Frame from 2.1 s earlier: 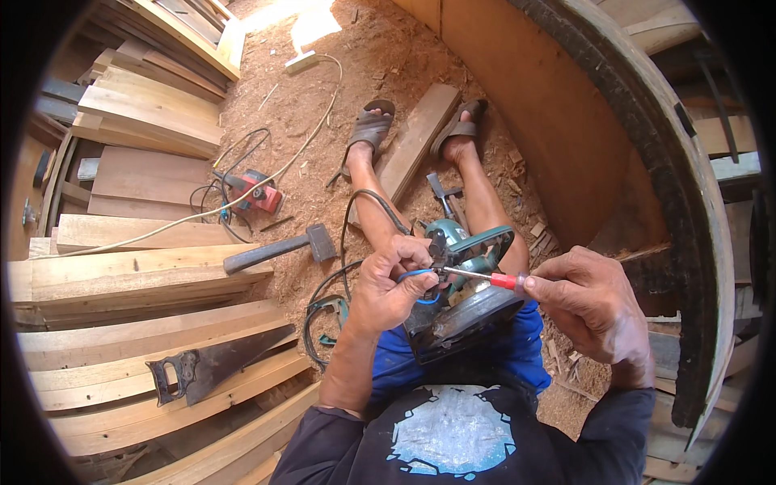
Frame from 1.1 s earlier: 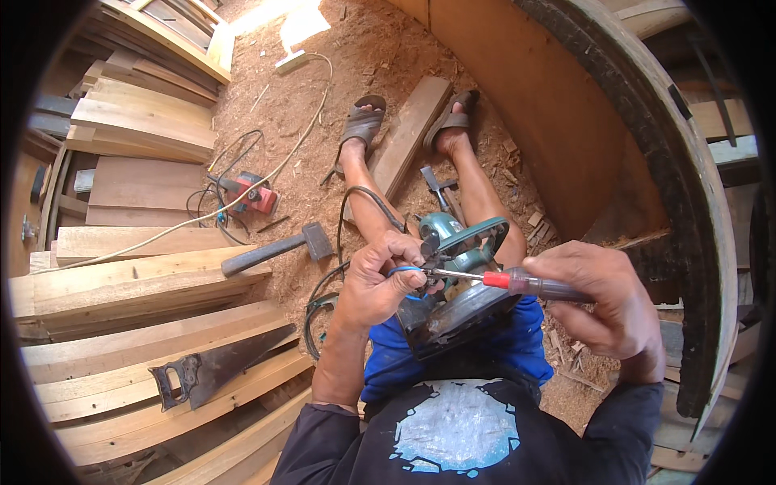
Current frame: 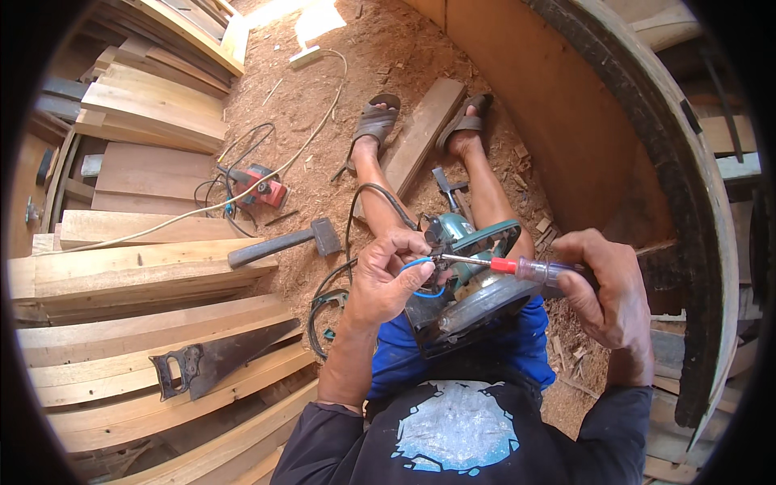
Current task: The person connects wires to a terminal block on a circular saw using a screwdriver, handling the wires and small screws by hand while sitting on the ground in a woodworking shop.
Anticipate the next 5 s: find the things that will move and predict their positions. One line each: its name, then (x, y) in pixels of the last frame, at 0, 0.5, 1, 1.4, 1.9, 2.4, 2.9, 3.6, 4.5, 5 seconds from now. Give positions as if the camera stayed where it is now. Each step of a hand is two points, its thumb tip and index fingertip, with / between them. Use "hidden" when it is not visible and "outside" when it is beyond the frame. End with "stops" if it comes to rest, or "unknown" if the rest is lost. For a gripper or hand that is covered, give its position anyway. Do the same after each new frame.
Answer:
screwdriver with red collar and translucent purple handle: (517, 268) (516, 269) (513, 271) (505, 266) (523, 208) (434, 209) (438, 204) (444, 206) (457, 204) (468, 202)
black switch terminal block: (436, 249) (438, 253) (437, 257) (433, 257) (434, 259) (443, 262) (445, 263) (446, 262) (455, 261) (457, 257)
blue wire: (413, 263) (414, 264) (414, 268) (410, 266) (414, 265) (418, 276) (421, 281) (430, 265) (440, 275) (439, 267)
teal power tool with metal base: (470, 281) (471, 281) (471, 281) (469, 280) (468, 277) (460, 288) (461, 291) (457, 291) (460, 287) (461, 286)
left hand: (429, 269)/(424, 250) (429, 272)/(425, 254) (427, 276)/(426, 261) (419, 273)/(419, 258) (418, 270)/(414, 256) (434, 274)/(424, 262) (427, 276)/(427, 265) (428, 266)/(425, 261) (434, 281)/(437, 268) (441, 274)/(439, 263)
right hand: (560, 282)/(568, 251) (560, 299)/(565, 266) (558, 292)/(558, 257) (549, 294)/(541, 254) (515, 269)/(514, 235) (448, 263)/(446, 249) (450, 263)/(448, 251) (453, 262)/(449, 245) (460, 257)/(462, 248) (463, 257)/(469, 243)

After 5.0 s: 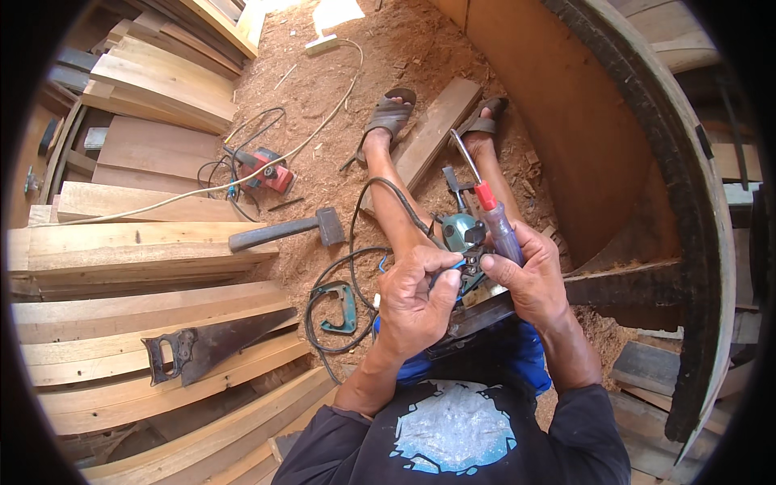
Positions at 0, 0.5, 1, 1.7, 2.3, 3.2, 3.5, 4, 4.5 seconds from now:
screwdriver with red collar and translucent purple handle: (489, 202) (496, 208) (502, 215) (512, 210) (506, 205) (510, 208) (515, 208) (525, 220) (543, 205)
black switch terminal block: (473, 256) (475, 253) (478, 252) (484, 250) (481, 251) (483, 249) (488, 248) (494, 249) (506, 242)
blue wire: (455, 266) (460, 265) (462, 265) (468, 258) (467, 256) (442, 270) (451, 276) (447, 275) (470, 275)
teal power tool with metal base: (475, 286) (473, 285) (474, 286) (474, 285) (473, 284) (479, 284) (486, 284) (487, 285) (498, 291)
left hand: (456, 272)/(455, 261) (453, 271)/(454, 262) (456, 268)/(457, 260) (461, 255)/(462, 250) (459, 254)/(463, 247) (466, 259)/(461, 251) (473, 263)/(470, 255) (473, 266)/(474, 255) (498, 270)/(491, 254)
right hand: (480, 257)/(485, 243) (479, 260)/(487, 244) (481, 262)/(492, 245) (487, 260)/(497, 245) (486, 255)/(494, 244) (484, 258)/(496, 246) (488, 260)/(498, 243) (495, 263)/(506, 247) (508, 253)/(517, 236)

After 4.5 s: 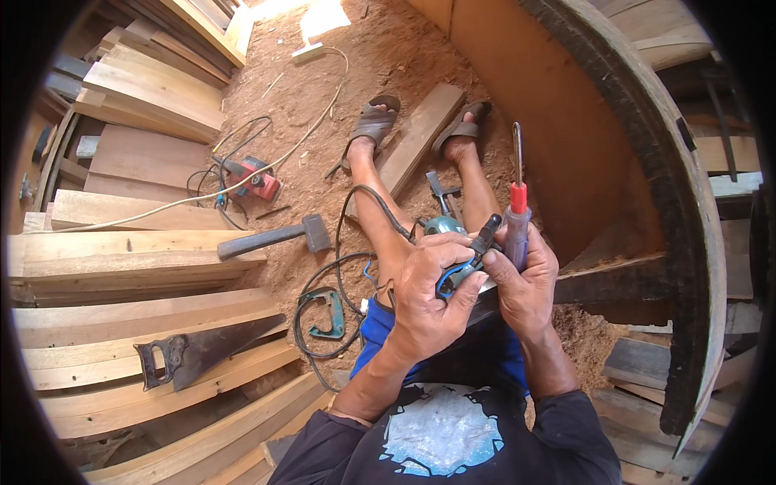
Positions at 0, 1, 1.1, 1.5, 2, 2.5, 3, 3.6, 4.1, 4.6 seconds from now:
screwdriver with red collar and translucent purple handle: (519, 205) (539, 244) (529, 240) (481, 225) (482, 216) (488, 199) (489, 211) (469, 222) (468, 214) (454, 220)
black switch terminal block: (483, 242) (466, 249) (469, 250) (458, 250) (458, 247) (457, 247) (456, 246) (450, 253) (456, 254) (449, 256)
blue wire: (447, 275) (434, 264) (436, 263) (421, 259) (423, 261) (441, 253) (441, 254) (437, 293) (439, 293) (430, 297)
teal power tool with metal base: (477, 291) (475, 280) (476, 280) (459, 289) (458, 287) (457, 283) (455, 284) stops
left hand: (475, 270)/(467, 255) (446, 259)/(442, 250) (450, 264)/(444, 254) (442, 264)/(434, 251) (447, 261)/(441, 244) (434, 256)/(435, 248) (437, 253)/(436, 251) (442, 256)/(440, 252) (445, 259)/(442, 258) (435, 261)/(429, 256)
right hand: (485, 253)/(495, 236) (529, 282)/(538, 254) (515, 274)/(524, 250) (458, 268)/(478, 252) (461, 258)/(478, 249) (469, 244)/(471, 238) (467, 250)/(476, 246) (462, 257)/(474, 248) (466, 257)/(475, 240) (462, 257)/(470, 239)

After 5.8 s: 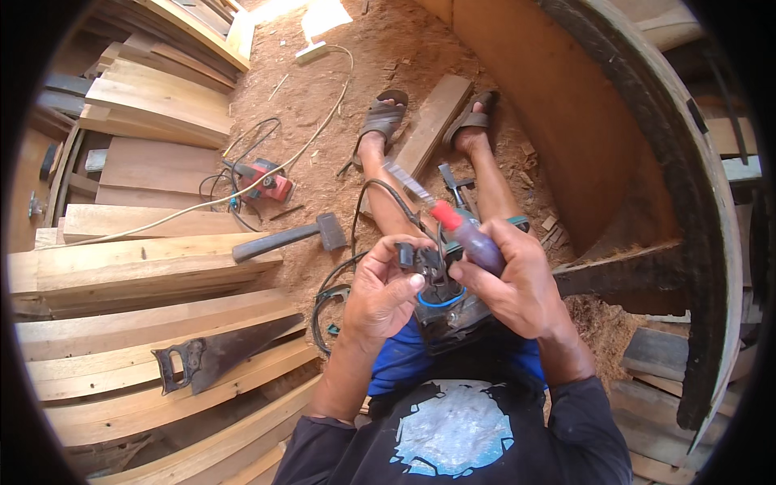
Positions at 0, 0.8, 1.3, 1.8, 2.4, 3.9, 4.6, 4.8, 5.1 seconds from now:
screwdriver with red collar and translucent purple handle: (452, 222) (406, 250) (409, 253) (422, 243) (424, 243) (433, 233) (462, 225) (494, 241) (502, 262)
black switch terminal block: (424, 261) (389, 265) (394, 269) (405, 265) (405, 266) (412, 252) stops
blue wire: (438, 304) (407, 279) (414, 281) (419, 283) (422, 281) (424, 271) (440, 306) (437, 310) (435, 312)
teal power tool with metal base: (457, 289) (466, 271) stops
left hand: (420, 281)/(416, 241) (402, 282)/(374, 251) (405, 285)/(381, 253) (412, 283)/(389, 252) (411, 286)/(385, 257) (416, 267)/(397, 239) (422, 264)/(404, 233) (411, 269)/(401, 236) (410, 270)/(410, 234)
right hand: (457, 275)/(472, 259) (420, 289)/(429, 279) (421, 295)/(431, 291) (427, 293)/(437, 297) (432, 290)/(433, 288) (428, 282)/(434, 270) (468, 277)/(480, 253) (537, 280)/(534, 239) (559, 291)/(544, 252)

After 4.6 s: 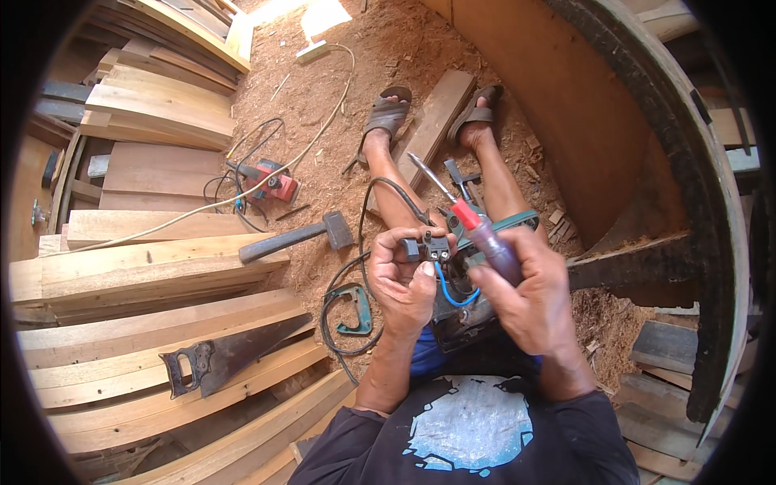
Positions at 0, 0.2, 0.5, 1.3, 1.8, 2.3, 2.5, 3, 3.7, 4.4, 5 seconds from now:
screwdriver with red collar and translucent purple handle: (470, 221) (503, 236) (512, 256) (507, 259) (504, 253) (501, 235) (501, 238) (501, 242) (501, 243) (493, 239) (468, 280)
black switch terminal block: (430, 249) (426, 253) (426, 253) (430, 256) (444, 262) (448, 261) (446, 262) (447, 262) (446, 259) (428, 250) (409, 257)
left hand: (431, 261)/(413, 230) (420, 266)/(410, 233) (420, 267)/(419, 231) (423, 272)/(427, 235) (430, 277)/(442, 238) (435, 277)/(447, 236) (433, 277)/(444, 237) (436, 274)/(446, 236) (432, 276)/(448, 238) (408, 251)/(430, 212) (388, 223)/(417, 249)
right hand: (478, 272)/(490, 248) (547, 274)/(543, 233) (569, 284)/(554, 245) (566, 280)/(548, 244) (554, 265)/(564, 211) (563, 176)/(564, 176) (573, 206)/(572, 180) (588, 217)/(570, 179) (573, 237)/(568, 193) (566, 239)/(556, 198) (545, 310)/(499, 283)

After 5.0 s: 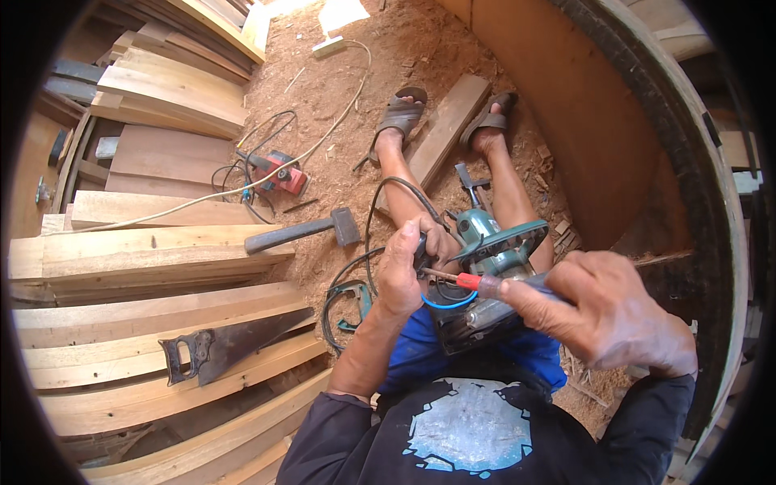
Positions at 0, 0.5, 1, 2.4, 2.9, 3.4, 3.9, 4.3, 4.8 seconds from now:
screwdriver with red collar and translucent purple handle: (480, 284) (476, 289) (477, 290) (474, 232) (474, 235) (489, 228) (489, 242) (496, 246) (475, 261)
black switch terminal block: (422, 257) (417, 256) (420, 257) (433, 251) (438, 252) (438, 246) (450, 253) (449, 249) (437, 260)
blue wire: (446, 306) (442, 304) (444, 304) (439, 273) (442, 275) (449, 268) (458, 273) (458, 270) (452, 278)
left hand: (404, 222)/(430, 250) (402, 223)/(422, 254) (406, 226)/(426, 255) (398, 258)/(418, 231) (401, 259)/(423, 231) (435, 267)/(424, 231) (446, 271)/(432, 243) (441, 265)/(434, 236) (434, 277)/(423, 244)
right hand: (553, 319)/(511, 289) (525, 325)/(513, 282) (522, 324)/(516, 282) (450, 284)/(457, 260) (452, 288)/(459, 265) (462, 283)/(464, 257) (463, 286)/(466, 266) (463, 287)/(470, 265) (457, 299)/(458, 268)

